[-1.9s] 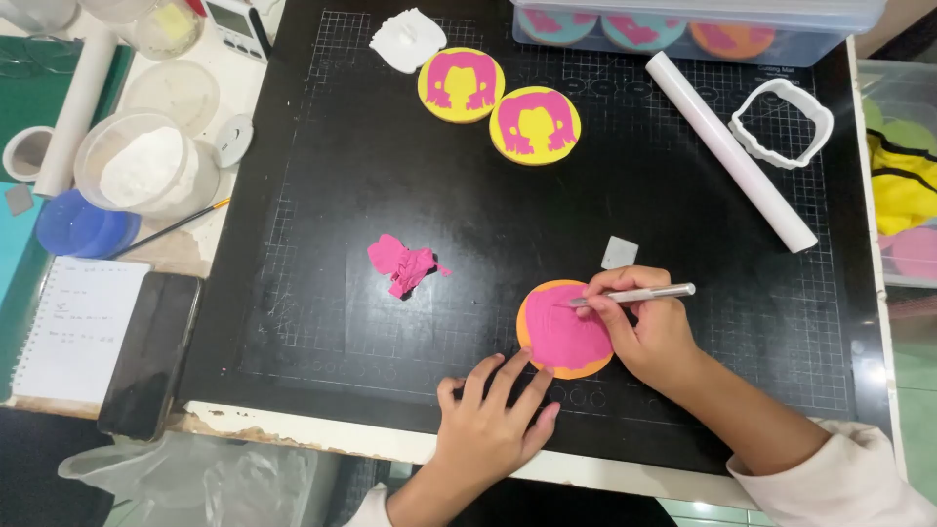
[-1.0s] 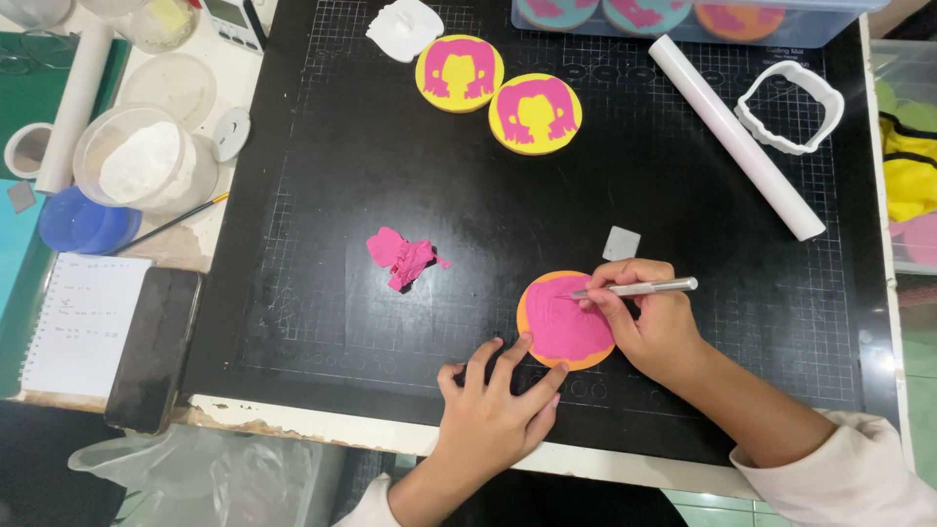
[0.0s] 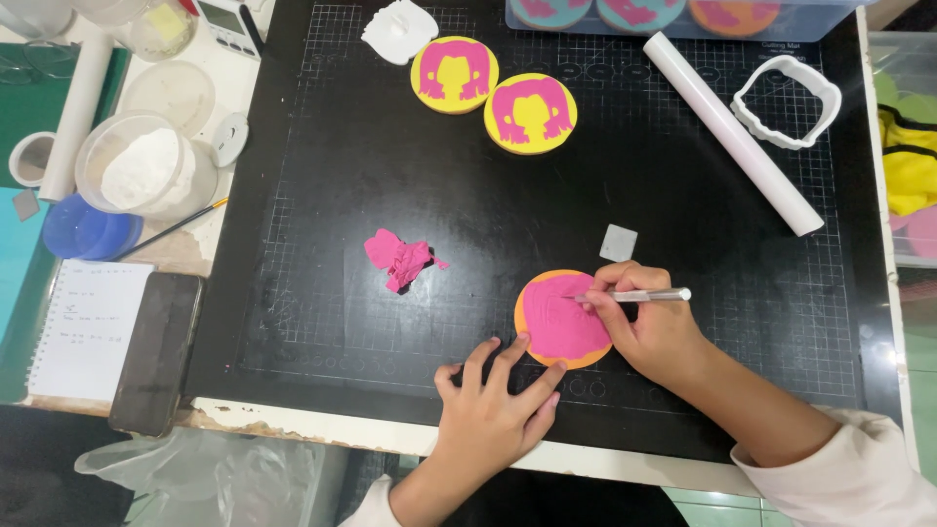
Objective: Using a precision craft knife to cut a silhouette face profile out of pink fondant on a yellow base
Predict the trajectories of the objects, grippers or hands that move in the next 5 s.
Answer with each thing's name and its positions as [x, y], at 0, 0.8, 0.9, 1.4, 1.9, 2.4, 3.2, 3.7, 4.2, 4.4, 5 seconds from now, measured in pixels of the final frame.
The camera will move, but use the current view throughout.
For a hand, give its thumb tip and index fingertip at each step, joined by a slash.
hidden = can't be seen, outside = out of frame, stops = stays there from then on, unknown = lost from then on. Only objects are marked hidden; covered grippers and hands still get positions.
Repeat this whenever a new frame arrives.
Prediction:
silver craft knife: [630, 296] [620, 281] [618, 279] [619, 280] [622, 281] [623, 284] [623, 292] [634, 310] [637, 311] [638, 313] [639, 318]
right hand: [587, 294]/[592, 312] [592, 296]/[638, 218] [591, 295]/[641, 216] [593, 295]/[625, 225] [593, 296]/[618, 237] [592, 294]/[613, 256] [600, 294]/[597, 289] [607, 314]/[602, 296] [605, 308]/[596, 309] [606, 310]/[597, 309] [607, 318]/[612, 308]

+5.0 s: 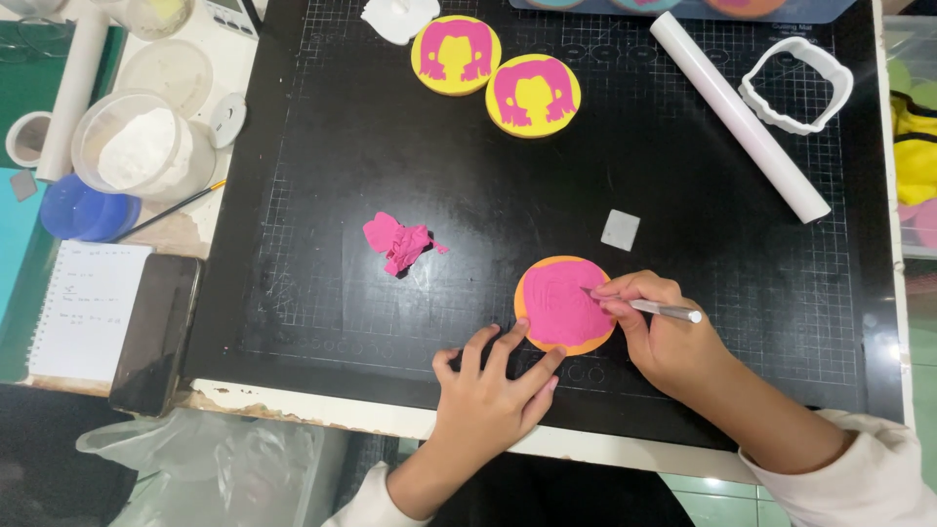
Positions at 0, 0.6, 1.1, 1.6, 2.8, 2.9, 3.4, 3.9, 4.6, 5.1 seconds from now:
right hand: [612, 305]/[616, 294] [611, 310]/[616, 297] [612, 310]/[617, 298] [614, 316]/[616, 300] [613, 321]/[619, 307] [613, 323]/[618, 306] [611, 324]/[613, 314] [615, 305]/[622, 292] [604, 314]/[602, 313] [601, 317]/[600, 316]

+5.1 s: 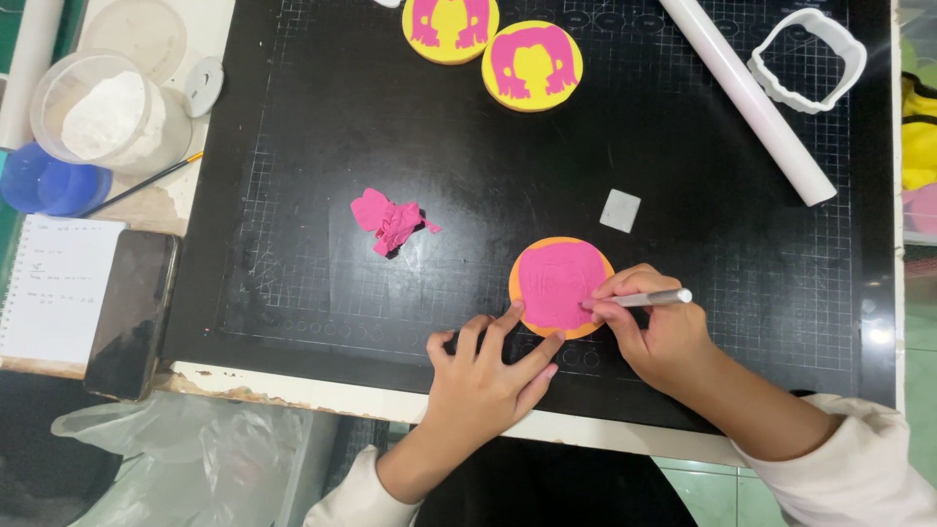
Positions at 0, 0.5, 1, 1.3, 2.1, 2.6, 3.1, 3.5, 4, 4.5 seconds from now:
silver craft knife: [637, 299] [636, 304] [628, 325] [628, 324] [630, 319] [633, 302] [636, 303] [636, 305] stops
right hand: [595, 306]/[593, 304] [606, 307]/[595, 296] [602, 327]/[597, 309] [604, 327]/[597, 309] [599, 326]/[599, 307] [617, 310]/[610, 293] [616, 310]/[616, 295] [616, 310]/[614, 299] [605, 312]/[600, 318] [602, 318]/[595, 313]

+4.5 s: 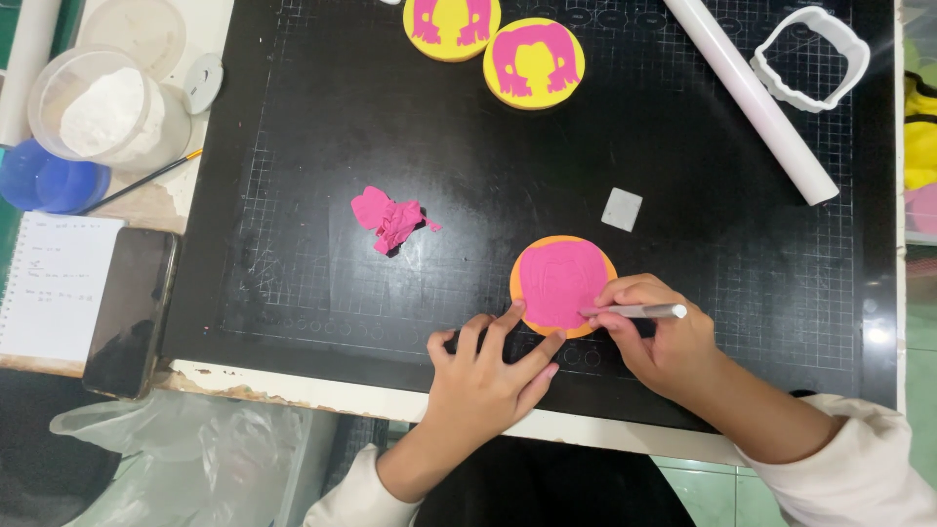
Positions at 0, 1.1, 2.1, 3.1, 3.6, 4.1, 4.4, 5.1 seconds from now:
silver craft knife: [632, 310] [622, 334] [623, 337] [646, 341] [647, 349] [644, 345] [643, 345] [653, 338]
left hand: [551, 361]/[557, 333] [551, 361]/[557, 333] [551, 360]/[557, 332] [584, 374]/[582, 333] [577, 368]/[582, 324] stops
right hand: [602, 318]/[595, 313] [606, 335]/[606, 298] [613, 342]/[606, 301] [633, 344]/[639, 308] [630, 351]/[636, 320] [628, 349]/[653, 313] [629, 345]/[660, 315] [614, 334]/[650, 284]

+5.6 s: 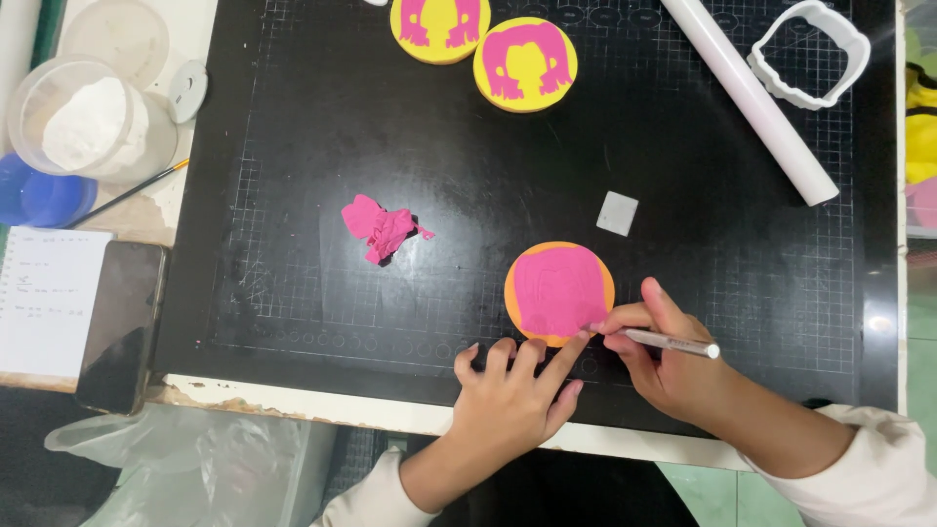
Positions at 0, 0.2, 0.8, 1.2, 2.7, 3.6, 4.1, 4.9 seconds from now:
silver craft knife: [653, 340] [646, 341] [645, 347] [643, 349] [663, 387] [665, 395] [672, 385] [713, 339]
left hand: [575, 378]/[584, 330] [574, 377]/[582, 330] [576, 379]/[574, 334] [583, 358]/[567, 322] [575, 359]/[577, 333] stops
right hand: [615, 343]/[650, 277] [611, 344]/[645, 282] [607, 345]/[639, 292] [623, 345]/[638, 298] [626, 382]/[634, 364] [633, 391]/[636, 372] [645, 384]/[645, 369] [685, 342]/[697, 322]

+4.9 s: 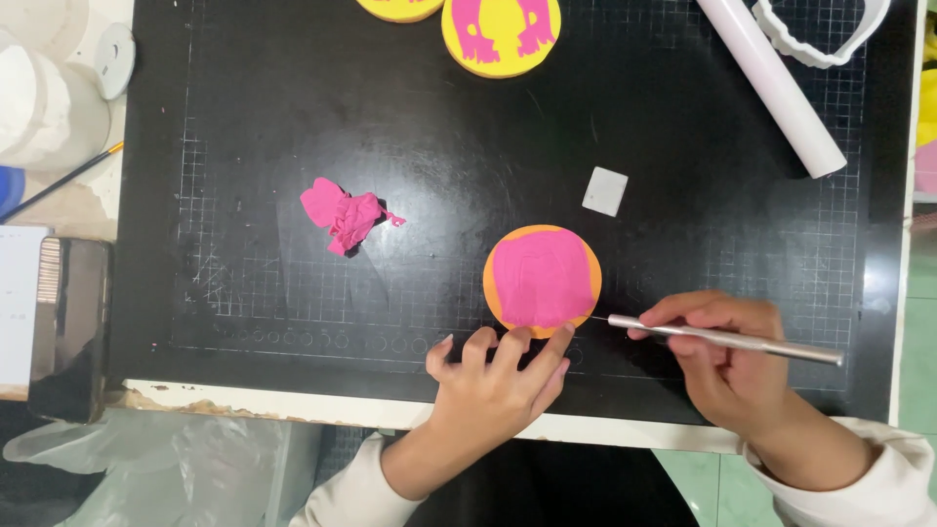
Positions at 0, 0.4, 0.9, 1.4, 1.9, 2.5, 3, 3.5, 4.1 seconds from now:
silver craft knife: [710, 335] [679, 351] [674, 352] [674, 354] [676, 352] [679, 338] [678, 332] [676, 330] [654, 327]
right hand: [680, 336]/[694, 317] [639, 348]/[658, 340] [638, 351]/[659, 340] [637, 347]/[660, 340] [641, 345]/[659, 337] [641, 333]/[647, 301] [641, 329]/[693, 264] [637, 329]/[691, 265] [618, 327]/[614, 311]

